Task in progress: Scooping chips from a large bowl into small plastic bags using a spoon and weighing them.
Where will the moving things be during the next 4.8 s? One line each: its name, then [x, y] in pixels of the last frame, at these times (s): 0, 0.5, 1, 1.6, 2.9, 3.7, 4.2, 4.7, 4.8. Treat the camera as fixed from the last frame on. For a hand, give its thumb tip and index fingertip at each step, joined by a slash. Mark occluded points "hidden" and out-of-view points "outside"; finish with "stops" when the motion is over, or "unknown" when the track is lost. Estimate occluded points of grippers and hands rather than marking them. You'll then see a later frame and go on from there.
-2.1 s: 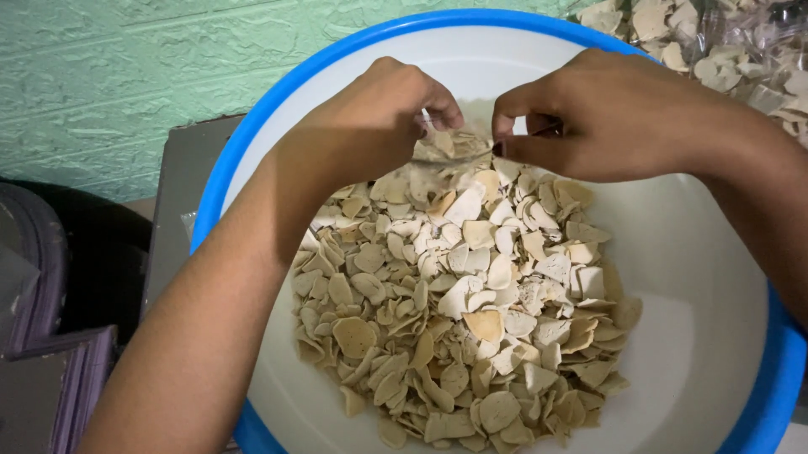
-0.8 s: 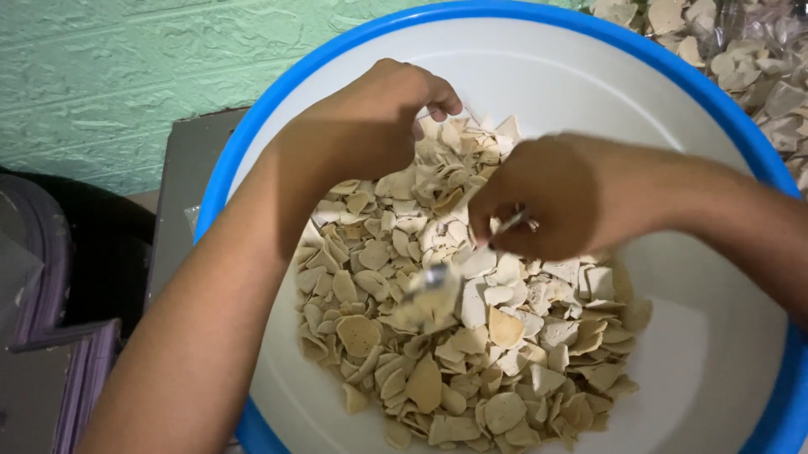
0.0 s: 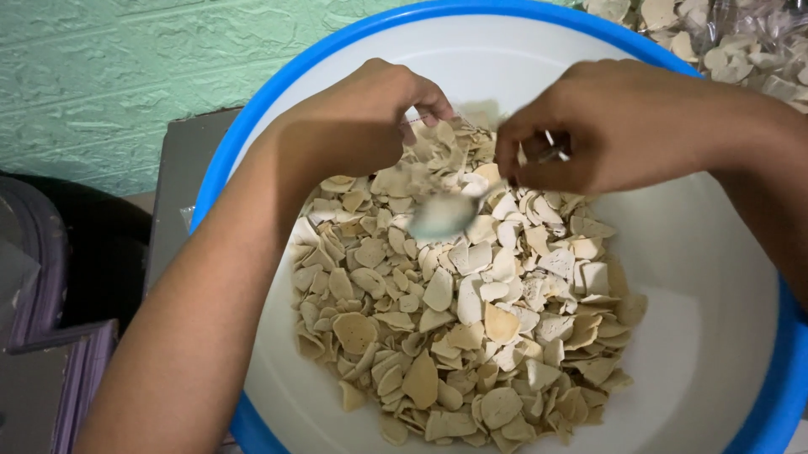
metal spoon: [475, 202] [497, 250] [499, 290] [482, 192] [482, 212] [468, 289] [479, 289] [491, 171] [489, 160]
left hand: [384, 133]/[444, 121] [385, 129]/[441, 117] [379, 128]/[440, 117] [385, 124]/[446, 121] [382, 136]/[432, 113] [424, 144]/[438, 109] [369, 129]/[439, 113] [394, 131]/[459, 125] [412, 138]/[461, 126]
right hand: [537, 174]/[527, 183] [520, 214]/[518, 223] [524, 269]/[514, 281] [536, 170]/[526, 177] [523, 189]/[527, 199] [503, 260]/[488, 267] [515, 264]/[499, 278] [543, 157]/[525, 168] [541, 145]/[526, 158]

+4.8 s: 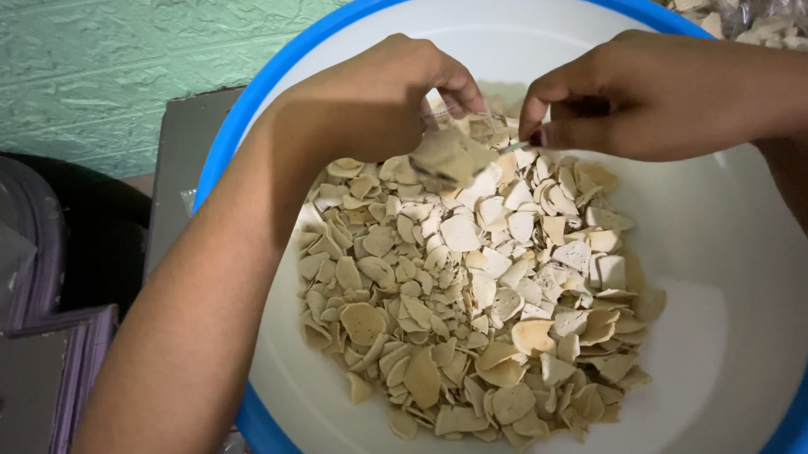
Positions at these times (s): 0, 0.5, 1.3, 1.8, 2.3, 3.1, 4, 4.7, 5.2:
metal spoon: [500, 151] [508, 190] [484, 226] [519, 256] [516, 282] [484, 154] [478, 106] hidden hidden
small clear plastic bag of chips: [444, 139] [440, 147] [442, 147] [442, 149] [443, 150] [449, 146] [464, 137] [489, 31] [509, 28]
left hand: [422, 127]/[473, 116] [382, 118]/[455, 108] [382, 120]/[456, 109] [382, 119]/[455, 109] [386, 122]/[457, 111] [392, 121]/[464, 113] [424, 69]/[448, 57] [506, 100]/[491, 33] [508, 86]/outside
right hand: [556, 136]/[539, 150] [566, 159]/[549, 170] [531, 203]/[511, 212] [562, 217]/[546, 241] [552, 231]/[536, 260] [541, 131]/[531, 146] [529, 107]/[516, 99] outside/[593, 10] outside/[595, 19]

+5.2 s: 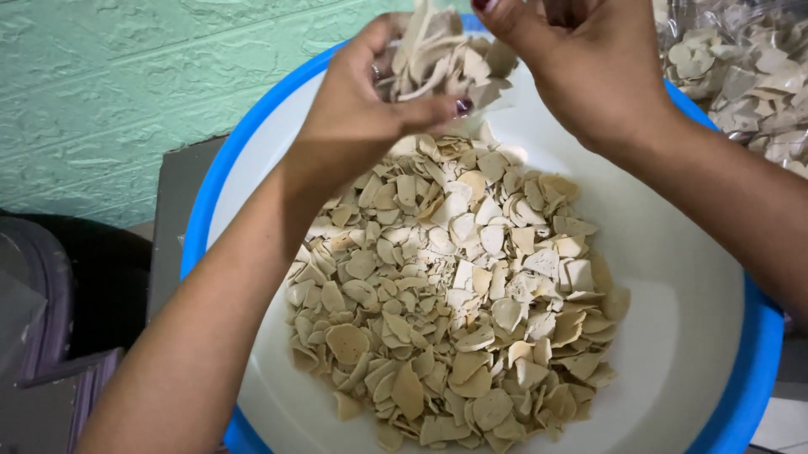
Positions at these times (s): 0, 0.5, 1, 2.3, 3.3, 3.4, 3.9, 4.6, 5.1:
metal spoon: hidden hidden hidden [754, 102] hidden hidden [420, 8] [402, 258] [407, 317]
small clear plastic bag of chips: [444, 61] outside [759, 53] [733, 182] [802, 48] [785, 14] [383, 67] [311, 56] [340, 83]
left hand: [452, 109]/[431, 34] [407, 69]/outside [353, 132]/[308, 62] [355, 153]/[316, 74] [362, 156]/[323, 74] [370, 158]/[323, 67] [422, 122]/[403, 55] [350, 40]/[356, 50] [366, 56]/[367, 61]
right hand: [490, 8]/[519, 46] outside outside [787, 130]/[787, 102] outside outside [439, 58]/[449, 29] [429, 228]/[441, 229] [429, 290]/[432, 285]

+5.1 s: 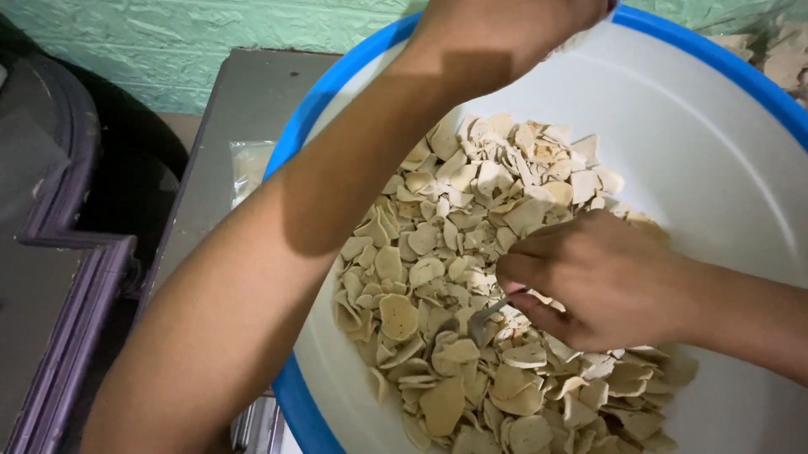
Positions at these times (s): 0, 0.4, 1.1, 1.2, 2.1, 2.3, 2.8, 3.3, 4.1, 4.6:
metal spoon: [492, 310] [509, 334] [676, 59] [671, 51] outside outside outside outside outside outside
small clear plastic bag of chips: [583, 28] [604, 10] [542, 97] [543, 96] [731, 42] outside outside outside outside outside
left hand: [622, 6]/[594, 14] [603, 39]/[573, 39] [476, 154]/[514, 59] [478, 155]/[521, 60] [675, 127]/outside [670, 54]/outside [504, 125]/[495, 6] [494, 136]/[492, 12] [489, 146]/[490, 26] [491, 145]/[491, 27]
right hand: [529, 291]/[532, 287] [541, 307]/[549, 313] [756, 12]/[767, 30] [742, 31]/[765, 30] outside outside outside outside outside outside

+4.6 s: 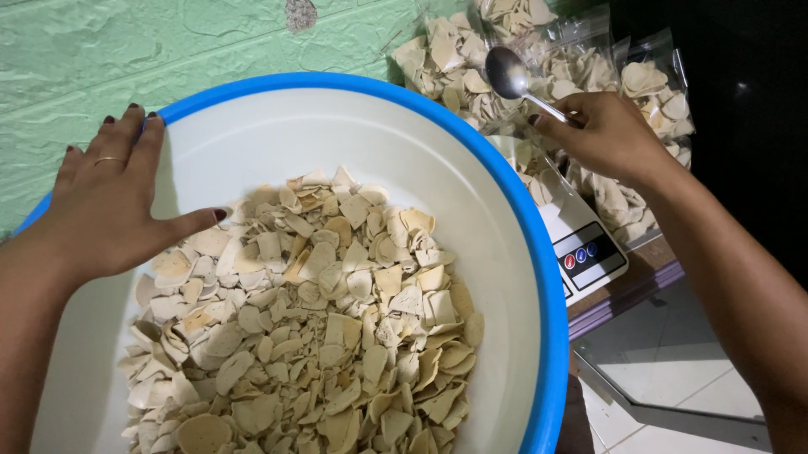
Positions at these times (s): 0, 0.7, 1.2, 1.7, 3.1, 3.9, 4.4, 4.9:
metal spoon: [529, 97] [576, 67] [667, 54] [658, 76] hidden [455, 216] outside [183, 52]
small clear plastic bag of chips: [530, 166] [549, 134] [622, 118] [620, 132] hidden hidden [560, 147] [560, 147]
empty clear plastic bag: hidden hidden hidden hidden outside outside [87, 167] [220, 158]
left hand: [209, 216]/[150, 122] [209, 214]/[150, 119] [210, 213]/[151, 115] [209, 213]/[149, 115] outside/[30, 392] outside outside [182, 195]/[182, 105]
right hand: [543, 123]/[554, 128] [589, 108]/[579, 107] [662, 97]/[658, 95] [652, 109]/[654, 98] unknown

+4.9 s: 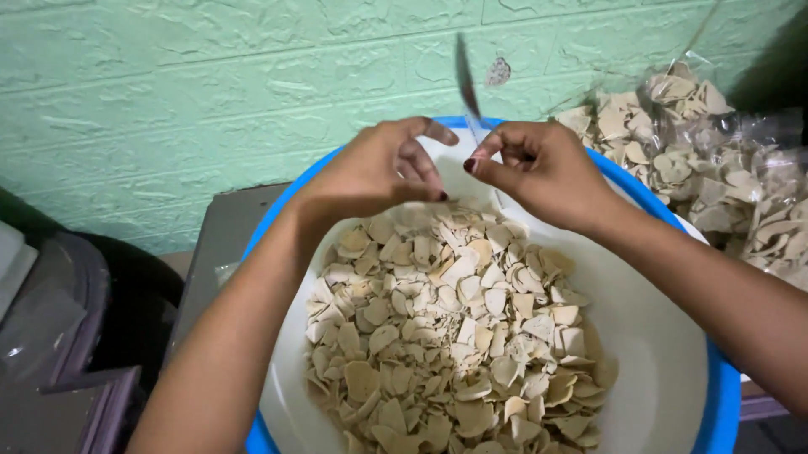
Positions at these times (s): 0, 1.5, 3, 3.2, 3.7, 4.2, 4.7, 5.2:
metal spoon: [475, 111] [458, 148] [481, 169] [484, 222] [464, 239] [463, 276] [459, 252] [458, 237]
empty clear plastic bag: [454, 183] [473, 208] [437, 182] [425, 181] [425, 199] [417, 223] [433, 211] [427, 203]
left hand: [439, 201]/[451, 143] [449, 214]/[461, 178] [402, 154]/[419, 169] [392, 178]/[399, 155] [387, 149]/[405, 115] [435, 235]/[473, 215] [446, 235]/[467, 179] [436, 217]/[462, 152]
right hand: [476, 173]/[476, 169] [465, 206]/[465, 186] [485, 223]/[472, 138] [489, 225]/[472, 145] [484, 241]/[459, 166] [489, 266]/[448, 208] [486, 241]/[460, 197] [497, 236]/[452, 167]

